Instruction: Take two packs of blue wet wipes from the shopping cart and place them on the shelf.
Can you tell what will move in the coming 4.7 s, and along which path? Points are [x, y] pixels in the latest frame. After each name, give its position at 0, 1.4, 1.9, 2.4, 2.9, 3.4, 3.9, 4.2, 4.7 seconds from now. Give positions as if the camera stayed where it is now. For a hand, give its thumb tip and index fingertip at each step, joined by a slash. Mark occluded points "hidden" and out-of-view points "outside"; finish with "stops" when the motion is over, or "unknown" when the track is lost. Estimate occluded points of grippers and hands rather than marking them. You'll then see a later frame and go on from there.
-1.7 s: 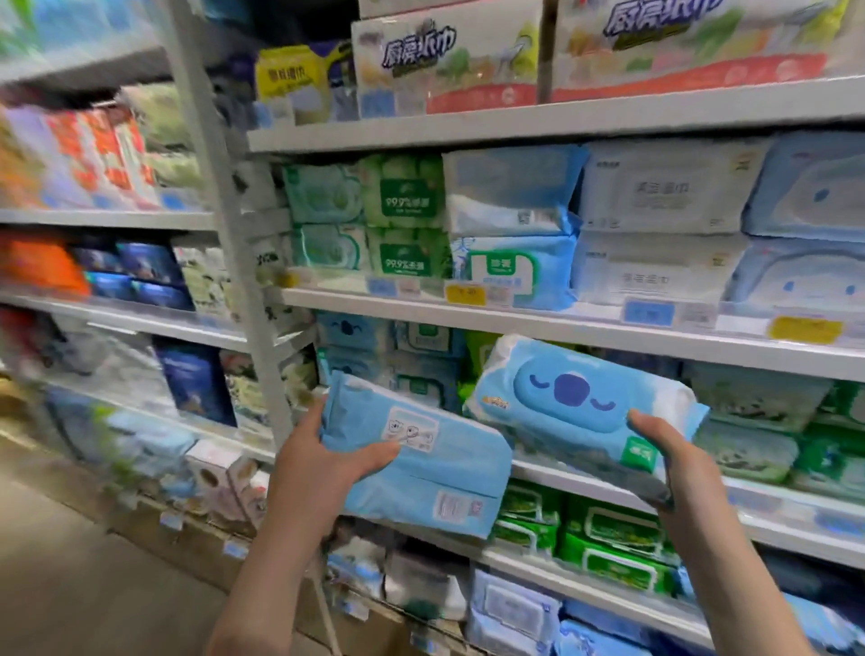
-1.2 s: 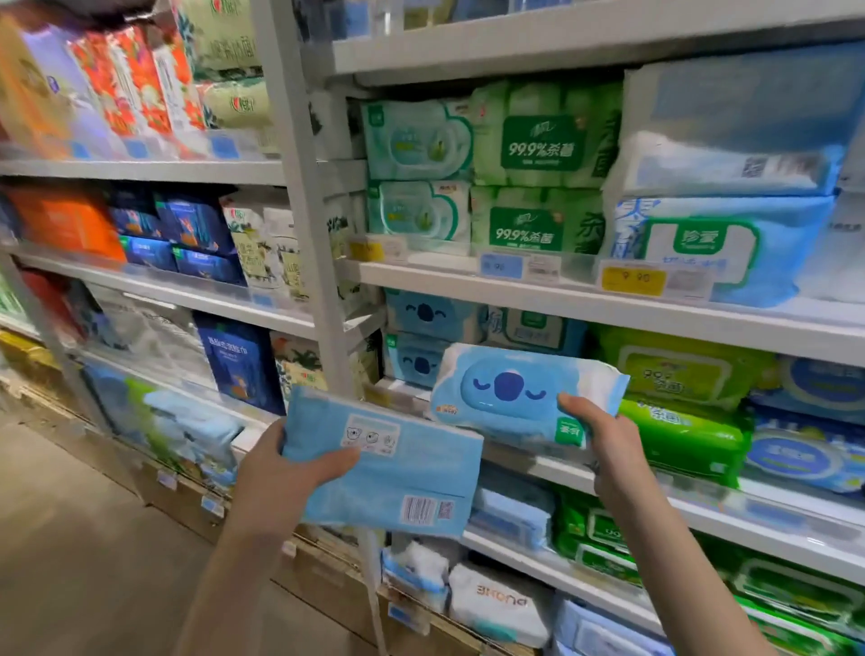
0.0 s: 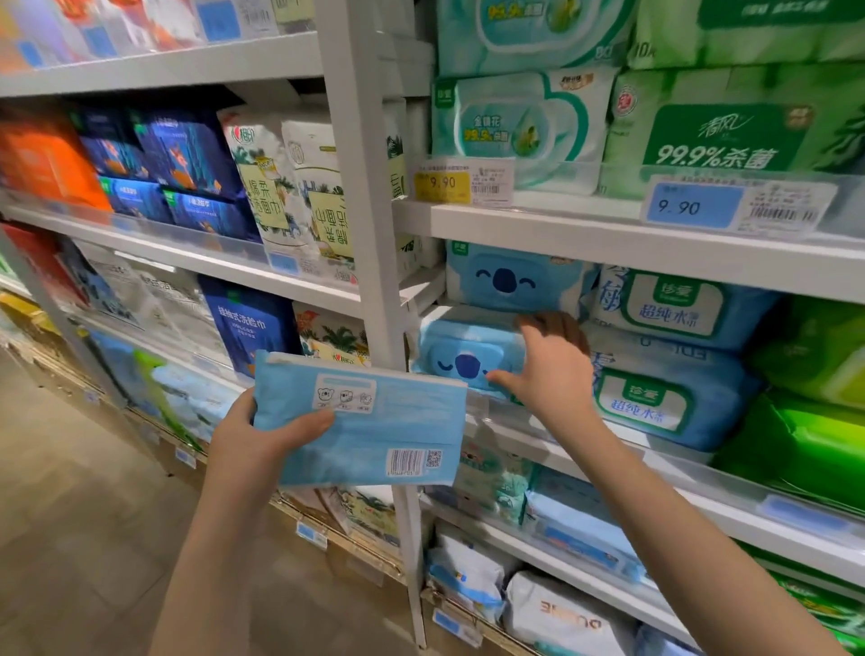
light blue wipes pack with koala face: [476, 354] [505, 383] stops
light blue wipes pack with barcode: [359, 422] [525, 335] [510, 306] [497, 301] stops
left hand: [341, 423]/[307, 389] [467, 339]/[453, 305] [467, 316]/[433, 301] [486, 326]/[439, 294] [486, 329]/[454, 299] [498, 338]/[468, 305] [504, 350]/[481, 324] [551, 381]/[548, 365] outside
right hand: [487, 372]/[520, 336] [567, 347]/[615, 313] [542, 341]/[585, 315] [529, 331]/[568, 329] [547, 339]/[568, 331] [540, 366]/[558, 332] [558, 380]/[572, 344] [635, 421]/[634, 409] outside

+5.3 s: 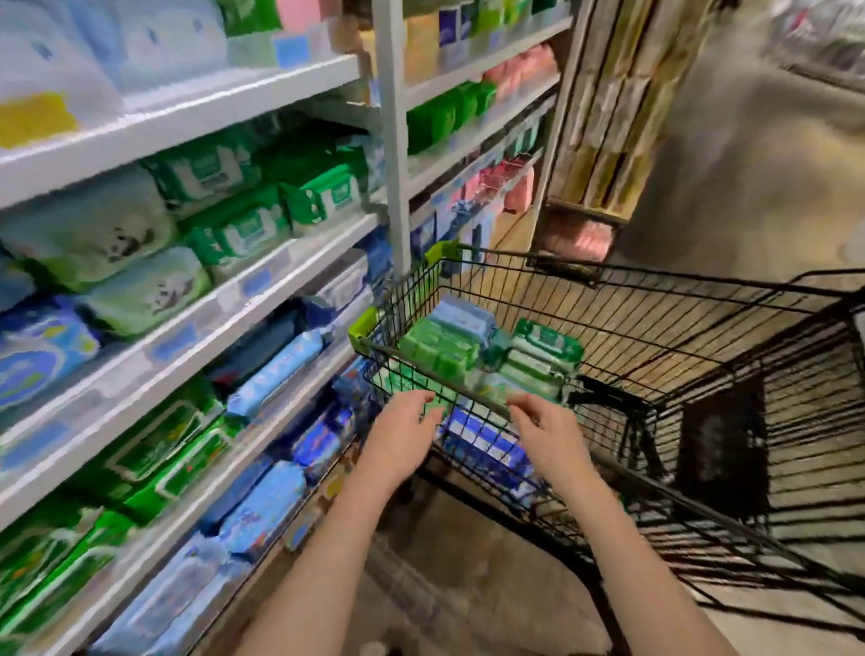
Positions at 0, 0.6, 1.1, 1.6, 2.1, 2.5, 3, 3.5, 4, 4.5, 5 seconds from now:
royal blue wipes pack with white labels: [484, 444] [484, 444] [490, 443] [494, 415] [483, 364] [464, 363] [461, 364] [467, 358] [462, 312] [425, 301] [268, 372]
royal blue wipes pack with daisy print: hidden hidden hidden [505, 383] [505, 383] [492, 425] [487, 419] [491, 395] [508, 336] [509, 306] [399, 348]
left hand: [439, 405]/[433, 392] [484, 390]/[475, 388] [481, 414]/[463, 411] [477, 395]/[468, 398] [472, 342]/[457, 343] [457, 351]/[450, 348] [456, 351]/[448, 349] [463, 344]/[454, 344] [447, 299]/[442, 293] [402, 293]/[391, 288] [205, 375]/[182, 371]
right hand: [510, 407]/[503, 403] [522, 424]/[536, 441] [507, 454]/[519, 467] [524, 417]/[525, 418] [520, 373]/[513, 376] [500, 444]/[532, 454] [497, 438]/[508, 450] [500, 411]/[507, 413] [527, 353]/[531, 351] [513, 300]/[515, 292] [400, 315]/[400, 315]

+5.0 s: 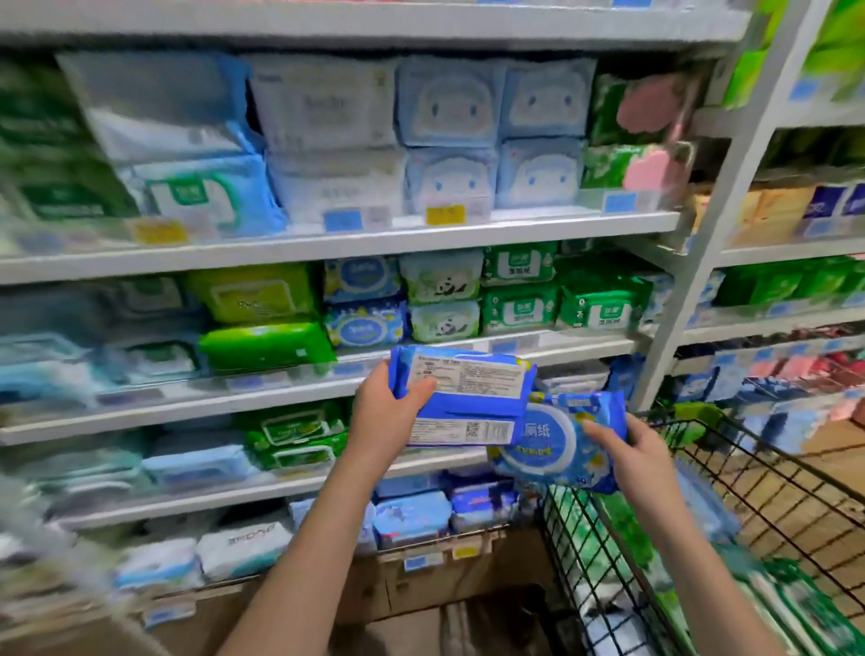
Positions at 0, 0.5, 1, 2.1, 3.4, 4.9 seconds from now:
royal blue wipes pack with white labels: [462, 396] [288, 386] [295, 353] [369, 325] [368, 332] [361, 333]
royal blue wipes pack with daisy print: [557, 440] [408, 367] [390, 322] hidden [362, 302] [362, 302]
left hand: [429, 374]/[421, 365] [258, 378]/[250, 374] [264, 354]/[256, 346] [344, 329]/[334, 316] [342, 355]/[334, 329] [547, 433]/[545, 437]
right hand: [583, 423]/[583, 423] [443, 358]/[439, 359] [412, 315]/[409, 305] [398, 331]/[400, 315] [393, 336]/[403, 315] [588, 446]/[583, 450]

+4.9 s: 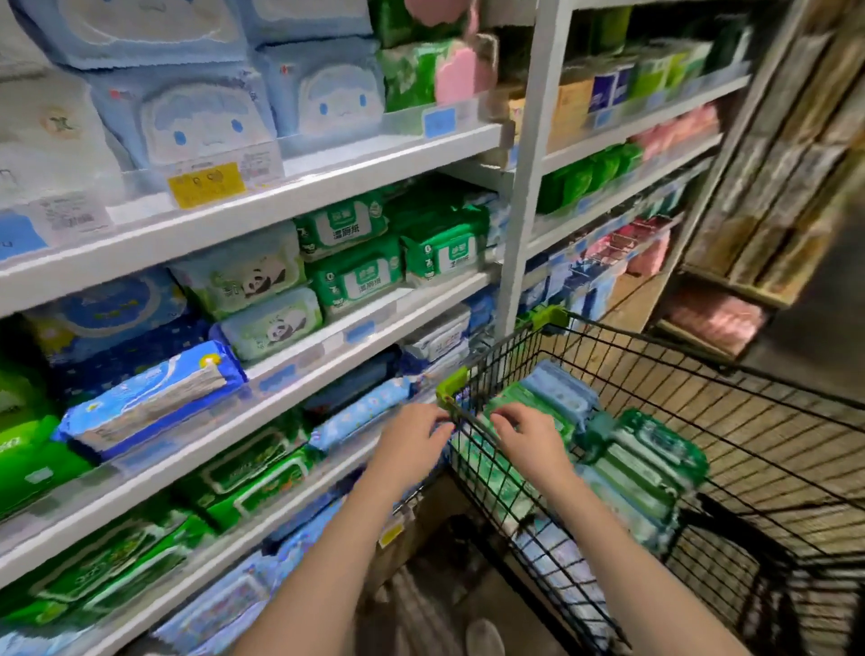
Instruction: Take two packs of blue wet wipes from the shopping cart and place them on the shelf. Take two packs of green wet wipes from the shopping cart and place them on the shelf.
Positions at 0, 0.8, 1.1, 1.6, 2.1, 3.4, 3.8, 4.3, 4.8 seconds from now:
green and pale blue panda wipes pack: [622, 507] [612, 511] [607, 522] [604, 515] [599, 481] [564, 411] [543, 387] [449, 372] [273, 385]
dark green wipes pack with white labels: [638, 480] [638, 480] [638, 480] [638, 480] [638, 480] [628, 474] [630, 441] [565, 389] [409, 318]
left hand: [449, 419]/[447, 420] [577, 490]/[568, 492] [601, 501]/[567, 495] [616, 491]/[577, 484] [604, 462]/[585, 460] [568, 411]/[535, 407] [544, 387]/[513, 383] [441, 376]/[414, 367] [259, 397]/[228, 374]
right hand: [493, 413]/[488, 417] [629, 533]/[639, 545] [620, 518]/[641, 555] [623, 534]/[637, 532] [627, 498]/[636, 499] [632, 472]/[641, 482] [635, 441]/[644, 443] [571, 391]/[581, 385] [425, 319]/[429, 295]

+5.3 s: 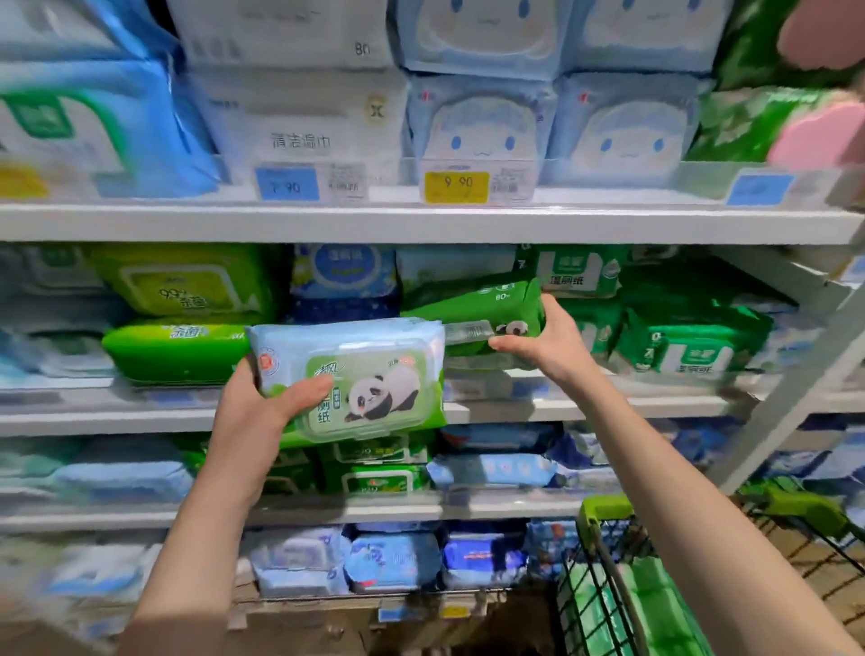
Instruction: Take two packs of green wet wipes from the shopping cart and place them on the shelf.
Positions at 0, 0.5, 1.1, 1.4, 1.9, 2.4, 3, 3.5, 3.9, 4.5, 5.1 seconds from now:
green and pale blue panda wipes pack: [351, 379] [330, 370] [344, 359] [342, 345] [352, 349] [392, 339] [475, 327] [480, 336] [463, 340] [462, 348] [461, 366]
dark green wipes pack with white labels: [476, 319] [453, 340] [464, 345] [461, 344] [466, 344] [545, 332] [604, 343] [600, 345] [589, 348] [585, 348] [573, 311]
left hand: [332, 388]/[311, 346] [319, 376]/[290, 345] [322, 365]/[308, 329] [327, 357]/[303, 319] [344, 365]/[311, 317] [385, 359]/[347, 306] [466, 343]/[426, 305] [490, 369]/[481, 308] [457, 377]/[449, 318] [453, 363]/[464, 315] [490, 322]/[475, 281]
right hand: [490, 345]/[512, 309] [471, 363]/[489, 299] [482, 374]/[487, 313] [479, 371]/[486, 311] [472, 357]/[503, 297] [560, 351]/[591, 294] [615, 362]/[666, 304] [612, 361]/[664, 307] [601, 364]/[652, 305] [595, 368]/[645, 311] [596, 338]/[640, 264]

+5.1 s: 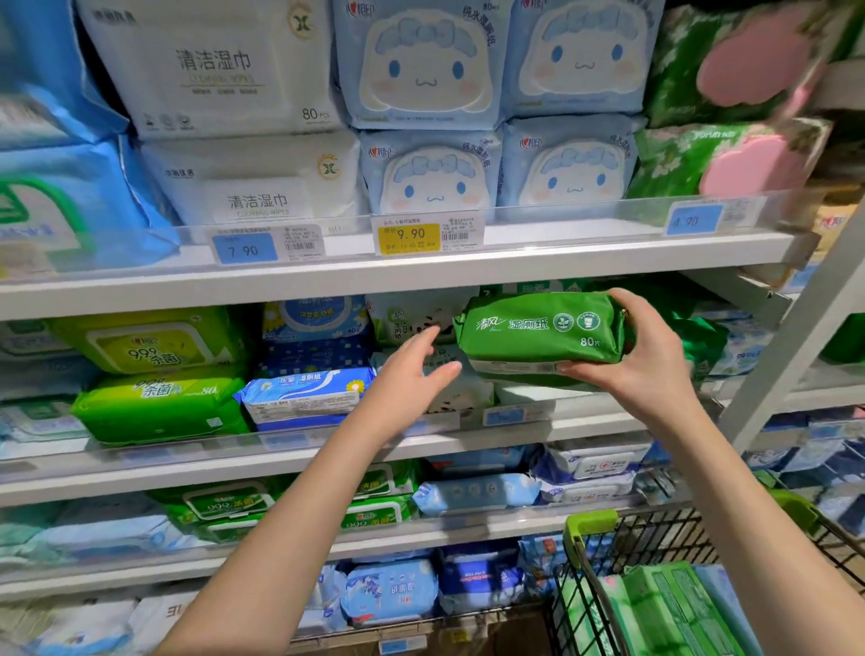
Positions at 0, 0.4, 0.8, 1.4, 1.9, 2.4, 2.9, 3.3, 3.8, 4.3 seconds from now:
dark green wipes pack with white labels: [539, 337] [461, 339] [436, 328] [427, 322] [425, 327] [427, 333] [424, 340] [424, 340] hidden hidden
light green 99.9% wipes pack: [597, 615] [597, 615] [597, 615] [597, 615] [597, 615] [597, 615] [597, 615] [597, 615] [649, 650] [647, 651]
left hand: [457, 359]/[441, 318] [421, 362]/[412, 345] [402, 359]/[385, 342] [394, 358]/[378, 342] [394, 359]/[378, 347] [384, 372]/[367, 344] [523, 474]/[527, 460] [669, 605]/[666, 581] [621, 600]/[619, 586] [632, 602]/[621, 593]
right hand: [557, 369]/[593, 295] [477, 371]/[518, 309] [444, 343]/[470, 355] [445, 355]/[464, 344] [445, 358]/[468, 348] [459, 377]/[487, 341] [589, 506]/[575, 512] outside outside outside

